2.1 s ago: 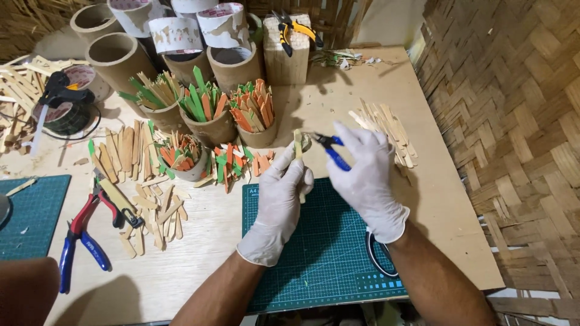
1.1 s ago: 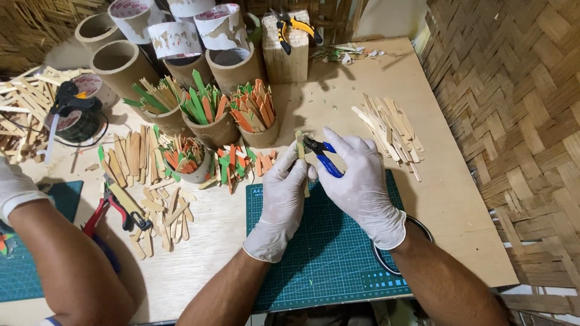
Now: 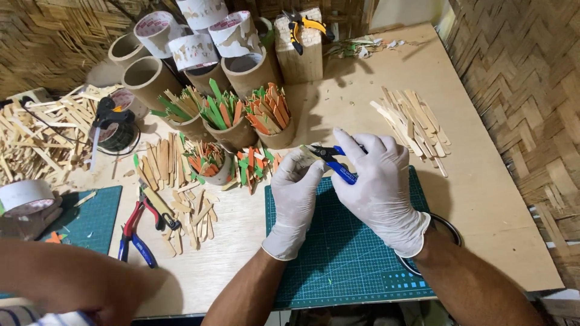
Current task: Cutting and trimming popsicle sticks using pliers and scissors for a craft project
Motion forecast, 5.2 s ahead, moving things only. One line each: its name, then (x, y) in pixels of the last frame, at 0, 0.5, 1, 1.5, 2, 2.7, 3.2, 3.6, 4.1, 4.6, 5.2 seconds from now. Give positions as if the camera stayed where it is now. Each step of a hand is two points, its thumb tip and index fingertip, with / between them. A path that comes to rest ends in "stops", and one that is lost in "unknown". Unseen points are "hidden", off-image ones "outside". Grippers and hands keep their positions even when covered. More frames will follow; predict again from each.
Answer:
blue-handled cutting pliers: (332, 158) (332, 160) (331, 160) (332, 162) (329, 164) (351, 147) (379, 130) (374, 131) (325, 152) stops
pale greenish popsicle stick: (310, 155) (313, 158) (317, 158) (313, 158) (310, 158) (318, 165) (311, 165) (309, 164) stops
left hand: (325, 161)/(316, 156) (330, 161)/(321, 154) (329, 163)/(320, 150) (328, 166)/(319, 146) (324, 166)/(315, 144) (320, 162)/(320, 140) (306, 153)/(320, 163) (310, 150)/(323, 165) (307, 154)/(304, 138) (307, 154)/(303, 135) (307, 153)/(300, 132)
right hand: (339, 170)/(336, 130) (343, 171)/(332, 135) (343, 170)/(333, 133) (342, 171)/(330, 138) (343, 162)/(326, 140) (356, 153)/(353, 121) (361, 146)/(362, 133) (364, 132)/(341, 131) (329, 174)/(334, 131) (329, 176)/(330, 135) (333, 172)/(329, 137)

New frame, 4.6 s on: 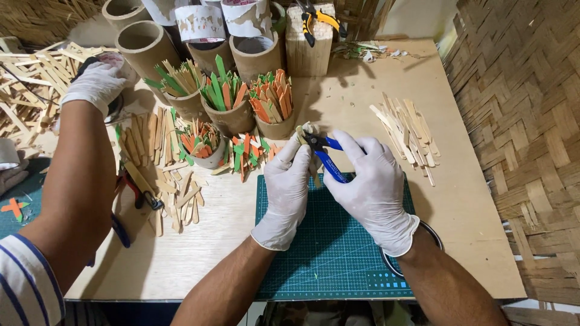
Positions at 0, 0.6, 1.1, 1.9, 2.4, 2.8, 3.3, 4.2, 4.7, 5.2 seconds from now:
blue-handled cutting pliers: (324, 149) (326, 148) (334, 143) (333, 141) (335, 140) (336, 142) (338, 140) (336, 143) (342, 141) (349, 141)
pale greenish popsicle stick: (307, 152) (309, 153) (318, 152) (308, 151) (314, 152) (314, 142) (315, 143) (309, 139) (312, 139) (315, 141)
left hand: (309, 146)/(307, 127) (310, 145)/(305, 124) (322, 151)/(321, 134) (311, 151)/(311, 135) (315, 152)/(313, 136) (315, 154)/(314, 138) (314, 155)/(320, 142) (309, 151)/(310, 136) (307, 151)/(315, 132) (311, 155)/(320, 136)
right hand: (329, 172)/(336, 130) (333, 168)/(335, 132) (348, 143)/(345, 129) (342, 158)/(345, 120) (343, 158)/(346, 117) (344, 158)/(343, 122) (348, 143)/(345, 125) (346, 158)/(346, 118) (349, 154)/(348, 113) (358, 141)/(353, 121)

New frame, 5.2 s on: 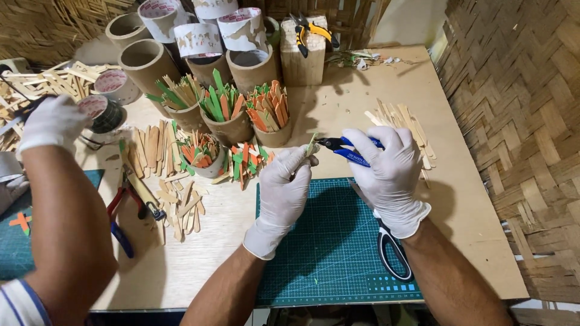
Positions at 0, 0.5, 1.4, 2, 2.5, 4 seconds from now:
blue-handled cutting pliers: (343, 147) (338, 148) (319, 160) (321, 160) (321, 160) (325, 165)
left hand: (306, 161)/(314, 143) (305, 159)/(308, 139) (321, 157)/(310, 138) (325, 156)/(315, 139) (325, 157)/(311, 138) (313, 154)/(308, 139)
right hand: (352, 146)/(345, 128) (343, 155)/(343, 122) (318, 179)/(324, 141) (319, 179)/(324, 137) (319, 180)/(323, 140) (321, 185)/(311, 168)

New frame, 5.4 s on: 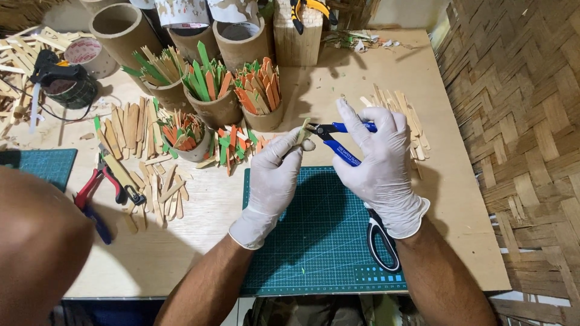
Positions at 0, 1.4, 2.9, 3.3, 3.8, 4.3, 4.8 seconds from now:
blue-handled cutting pliers: (333, 135) (330, 135) (332, 133) (329, 136) (333, 137) (366, 119) (333, 136)
pale greenish popsicle stick: (302, 134) (300, 134) (302, 133) (300, 131) (305, 136) (315, 140) (302, 132)
left hand: (301, 151)/(306, 127) (303, 148)/(306, 126) (301, 149)/(305, 123) (303, 148)/(304, 122) (306, 154)/(310, 131) (312, 159)/(318, 139) (305, 150)/(304, 126)
right hand: (342, 150)/(340, 102) (342, 132)/(337, 113) (340, 133)/(339, 109) (333, 141)/(337, 104) (339, 141)/(337, 109) (364, 128)/(364, 103) (338, 149)/(339, 105)

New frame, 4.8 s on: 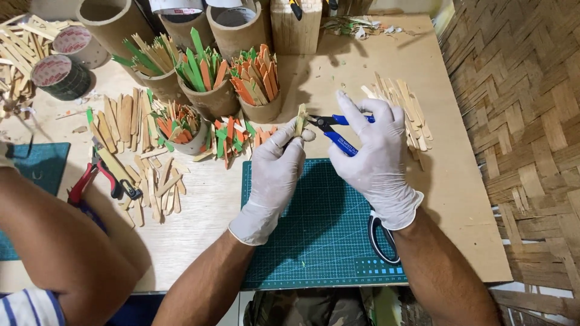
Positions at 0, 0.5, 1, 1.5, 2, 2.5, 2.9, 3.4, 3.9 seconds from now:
blue-handled cutting pliers: (333, 127) (332, 127) (333, 126) (335, 129) (327, 137) (331, 129) (333, 125) (328, 128) (324, 140)
pale greenish popsicle stick: (300, 123) (301, 125) (304, 127) (304, 127) (280, 114) (302, 125) (305, 127) (302, 126) (290, 126)
left hand: (303, 142)/(302, 117) (303, 142)/(305, 118) (303, 144)/(307, 118) (303, 142)/(307, 118) (284, 130)/(284, 109) (303, 142)/(305, 117) (302, 151)/(306, 130) (303, 145)/(304, 122) (304, 130)/(304, 130)
right hand: (337, 141)/(339, 94) (337, 141)/(339, 90) (339, 140)/(336, 97) (341, 129)/(335, 109) (330, 132)/(330, 111) (335, 141)/(340, 96) (336, 135)/(344, 97) (333, 141)/(337, 96) (331, 152)/(320, 108)

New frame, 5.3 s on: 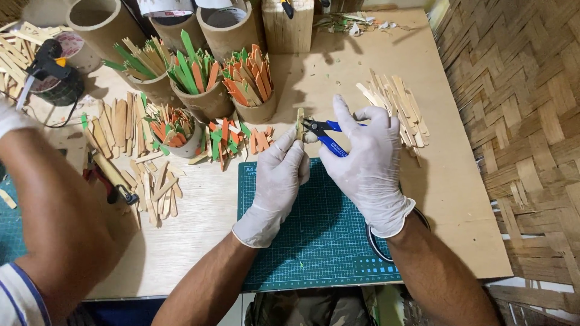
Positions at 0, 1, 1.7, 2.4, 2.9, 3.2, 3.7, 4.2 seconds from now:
blue-handled cutting pliers: (324, 131) (330, 135) (330, 134) (321, 130) (331, 133) (334, 138) (339, 140) (340, 125)
right hand: (325, 146)/(336, 97) (325, 147)/(328, 113) (315, 146)/(319, 122) (322, 143)/(334, 98) (325, 142)/(333, 113) (326, 153)/(317, 150) (328, 163)/(321, 169) (323, 138)/(324, 120)

